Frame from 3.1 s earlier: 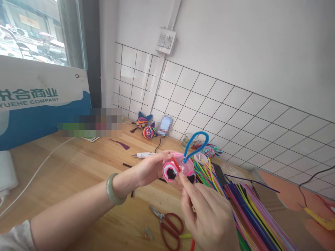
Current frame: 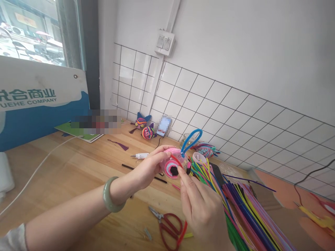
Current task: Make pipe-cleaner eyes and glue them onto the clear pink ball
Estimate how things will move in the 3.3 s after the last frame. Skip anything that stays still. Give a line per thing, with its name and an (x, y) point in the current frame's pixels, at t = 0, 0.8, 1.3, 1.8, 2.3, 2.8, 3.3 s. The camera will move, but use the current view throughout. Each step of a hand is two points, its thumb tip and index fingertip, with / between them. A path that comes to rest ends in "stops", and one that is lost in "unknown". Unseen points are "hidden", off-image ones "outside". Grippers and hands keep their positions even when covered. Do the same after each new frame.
right hand: (185, 186)/(179, 168) (182, 181)/(177, 166) stops

